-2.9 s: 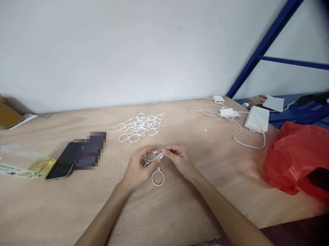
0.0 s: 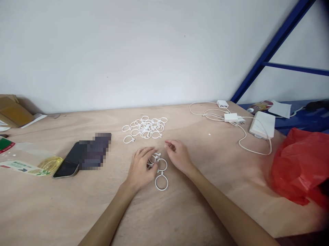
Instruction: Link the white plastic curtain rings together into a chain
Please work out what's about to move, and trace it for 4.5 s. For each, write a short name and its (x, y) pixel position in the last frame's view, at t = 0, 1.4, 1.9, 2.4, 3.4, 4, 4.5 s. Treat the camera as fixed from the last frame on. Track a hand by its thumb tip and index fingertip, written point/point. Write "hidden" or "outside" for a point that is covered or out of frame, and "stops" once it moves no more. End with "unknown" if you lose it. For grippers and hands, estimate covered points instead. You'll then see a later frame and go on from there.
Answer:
white plastic curtain ring: (156, 135) (157, 155) (158, 158) (159, 160) (155, 158) (155, 158) hidden
white plastic curtain ring: (128, 139) (128, 139) (128, 139) (128, 139) (128, 140) (144, 147) (162, 154)
left hand: (154, 162)/(157, 151) (162, 162)/(159, 150) (163, 161)/(162, 164) (165, 163)/(161, 165) (131, 144)/(130, 136) (148, 148)/(148, 148) (164, 158)/(162, 148)
right hand: (167, 145)/(163, 141) (164, 154)/(166, 151) (163, 153)/(159, 155) (163, 154)/(161, 158) (164, 153)/(158, 155) (161, 152)/(158, 147) (162, 151)/(158, 151)

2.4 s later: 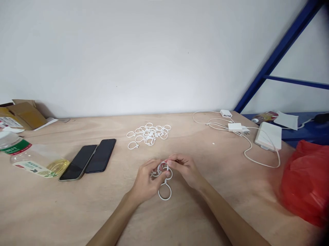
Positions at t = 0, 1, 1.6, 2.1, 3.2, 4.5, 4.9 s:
white plastic curtain ring: (133, 145) (133, 146) (148, 153) (166, 161) (158, 166) hidden hidden
white plastic curtain ring: hidden hidden hidden (139, 138) (139, 138) (166, 160) (167, 165)
left hand: (169, 170)/(165, 172) (136, 150)/(135, 142) (152, 155)/(152, 154) (168, 166)/(166, 155) (149, 150)/(149, 141) (168, 163)/(167, 155) (171, 167)/(170, 167)
right hand: (167, 161)/(165, 165) (168, 161)/(162, 162) (165, 160)/(162, 155) (166, 158)/(162, 158) (166, 160)/(163, 161) (167, 156)/(161, 156) (168, 157)/(166, 166)

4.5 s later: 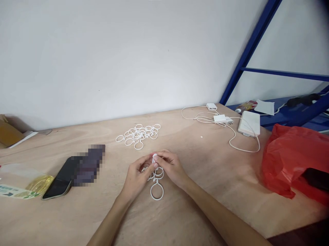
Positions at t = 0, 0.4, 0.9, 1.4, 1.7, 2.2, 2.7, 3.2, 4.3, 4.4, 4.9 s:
white plastic curtain ring: (155, 161) (155, 165) (149, 176) (158, 191) stops
white plastic curtain ring: (138, 146) (138, 146) (138, 146) (135, 155) (150, 158) (157, 161) (156, 163) (148, 168) hidden hidden hidden
white plastic curtain ring: (129, 142) (129, 142) (129, 142) (129, 142) (129, 142) (129, 142) (129, 142) (129, 142) (152, 161) (155, 162) (159, 164)
left hand: (157, 163)/(157, 155) (160, 167)/(159, 167) (143, 157)/(141, 145) (139, 156)/(138, 159) (152, 163)/(150, 161) (160, 167)/(156, 158) (158, 167)/(155, 162) (142, 157)/(140, 149) (160, 166)/(155, 161) (161, 166)/(150, 156) (163, 170)/(155, 168)
right hand: (154, 156)/(150, 157) (155, 158)/(154, 166) (151, 168)/(148, 169) (155, 159)/(152, 161) (157, 152)/(153, 153) (159, 151)/(158, 154) (158, 151)/(159, 159) (155, 165)/(151, 166) (157, 152)/(154, 155) (158, 151)/(155, 155) (159, 152)/(158, 160)

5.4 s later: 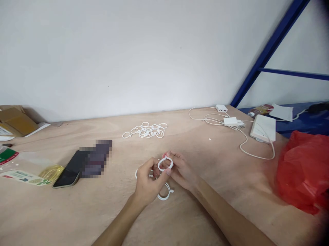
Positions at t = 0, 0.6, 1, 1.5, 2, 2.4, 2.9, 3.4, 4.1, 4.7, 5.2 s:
white plastic curtain ring: (165, 164) (164, 164) (162, 163) (150, 164) hidden hidden hidden hidden hidden hidden hidden
white plastic curtain ring: hidden (159, 135) (159, 135) (159, 135) (158, 137) (155, 156) (159, 161) (159, 164) (155, 166) (147, 161) hidden
left hand: (168, 168)/(162, 172) (167, 167)/(162, 170) (165, 165)/(162, 167) (145, 158)/(151, 157) (146, 153)/(149, 150) (161, 161)/(156, 150) (163, 164)/(163, 156) (164, 167)/(165, 161) (156, 161)/(160, 160) (148, 157)/(152, 156) (147, 154)/(147, 148)
right hand: (166, 152)/(166, 160) (165, 154)/(166, 162) (164, 153)/(164, 157) (164, 149)/(162, 146) (160, 140)/(158, 142) (159, 156)/(159, 159) (159, 152)/(157, 153) (160, 155)/(160, 157) (159, 156)/(157, 160) (164, 143)/(161, 140) (161, 138)/(160, 140)

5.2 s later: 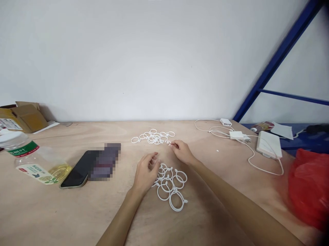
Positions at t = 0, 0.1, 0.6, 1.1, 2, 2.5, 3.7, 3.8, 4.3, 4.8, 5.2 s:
white plastic curtain ring: (164, 140) (168, 148) (166, 164) (170, 171) (163, 167) hidden hidden hidden hidden hidden hidden
white plastic curtain ring: hidden hidden hidden hidden hidden (172, 147) (178, 162) (178, 162) (178, 163) (164, 161) (166, 164)
left hand: (159, 160)/(159, 154) (164, 164)/(158, 149) (171, 167)/(165, 157) (176, 171)/(167, 169) (167, 168)/(165, 161) (166, 164)/(163, 159) (170, 168)/(166, 158) (171, 168)/(167, 159) (172, 168)/(168, 159) (166, 164)/(161, 160) (169, 167)/(163, 161)
right hand: (171, 145)/(169, 147) (170, 148)/(168, 152) (173, 159)/(170, 159) (174, 160)/(172, 164) (173, 148)/(169, 141) (172, 149)/(169, 150) (174, 160)/(171, 156) (175, 159)/(170, 155) (175, 158)/(172, 156) (169, 146)/(166, 140) (166, 144)/(165, 143)

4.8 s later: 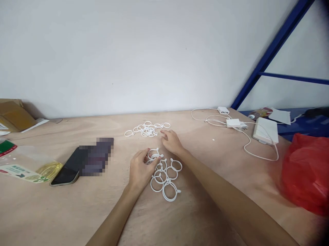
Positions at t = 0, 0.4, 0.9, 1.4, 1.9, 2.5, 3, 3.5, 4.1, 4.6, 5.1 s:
white plastic curtain ring: hidden (156, 135) (167, 139) (162, 155) (163, 158) (165, 163) (164, 163) (178, 155) stops
white plastic curtain ring: hidden hidden hidden (159, 135) (159, 135) (159, 135) (159, 135) (159, 135) (160, 135) (171, 138) (182, 134)
white plastic curtain ring: hidden hidden hidden hidden hidden hidden hidden hidden hidden (165, 140) (178, 139)
left hand: (159, 156)/(154, 152) (163, 159)/(156, 153) (159, 155)/(156, 147) (164, 161)/(162, 149) (167, 162)/(163, 149) (170, 167)/(166, 156) (170, 165)/(166, 159) (159, 158)/(155, 148) (163, 160)/(165, 150) (163, 160)/(163, 151) (164, 160)/(164, 153)
right hand: (163, 137)/(160, 132) (160, 136)/(160, 135) (173, 138)/(172, 137) (166, 151)/(163, 147) (168, 151)/(165, 149) (170, 153)/(166, 153) (168, 152)/(166, 155) (172, 144)/(170, 143) (164, 138)/(163, 134) (176, 138)/(174, 135) (183, 139)/(184, 135)

